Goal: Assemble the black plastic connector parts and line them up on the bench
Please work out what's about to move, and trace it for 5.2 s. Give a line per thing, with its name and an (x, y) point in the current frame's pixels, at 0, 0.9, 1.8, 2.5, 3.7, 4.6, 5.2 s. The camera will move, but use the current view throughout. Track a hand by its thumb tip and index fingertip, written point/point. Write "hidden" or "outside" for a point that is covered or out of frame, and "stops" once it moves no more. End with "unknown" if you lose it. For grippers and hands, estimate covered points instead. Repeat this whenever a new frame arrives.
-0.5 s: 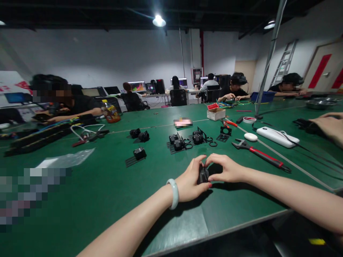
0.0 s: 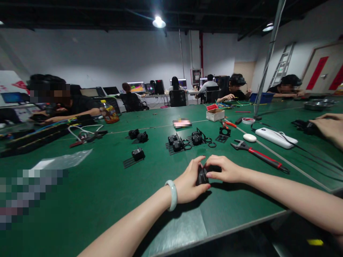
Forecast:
right hand: (208, 177)/(206, 173) (210, 185)/(206, 171) (209, 182)/(206, 171) stops

